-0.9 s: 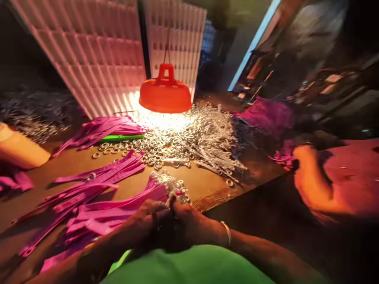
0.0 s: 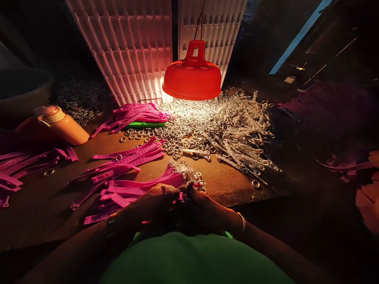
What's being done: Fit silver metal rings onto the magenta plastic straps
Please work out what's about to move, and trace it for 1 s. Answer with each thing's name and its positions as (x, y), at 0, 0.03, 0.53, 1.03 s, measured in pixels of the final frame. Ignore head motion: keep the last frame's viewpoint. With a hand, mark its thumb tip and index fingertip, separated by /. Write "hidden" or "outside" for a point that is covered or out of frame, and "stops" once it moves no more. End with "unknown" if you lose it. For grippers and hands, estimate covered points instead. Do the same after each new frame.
magenta plastic strap: (179, 197) (180, 198) (194, 186) hidden
left hand: (180, 191)/(176, 203) (180, 192)/(175, 203) (185, 196)/(184, 210) (185, 208)/(175, 220)
right hand: (185, 206)/(177, 188) (185, 208)/(178, 187) (189, 194)/(183, 199) (183, 222)/(182, 216)

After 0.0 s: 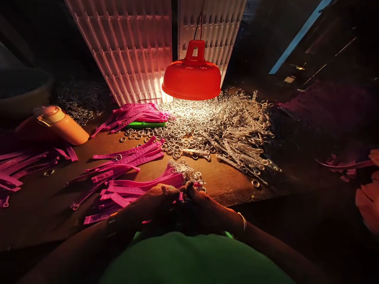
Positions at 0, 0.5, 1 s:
magenta plastic strap: (180, 197) (194, 185) hidden
left hand: (180, 191)/(175, 203) (185, 195)/(184, 210) (184, 207)/(175, 219)
right hand: (185, 207)/(178, 187) (189, 194)/(183, 198) (182, 222)/(182, 216)

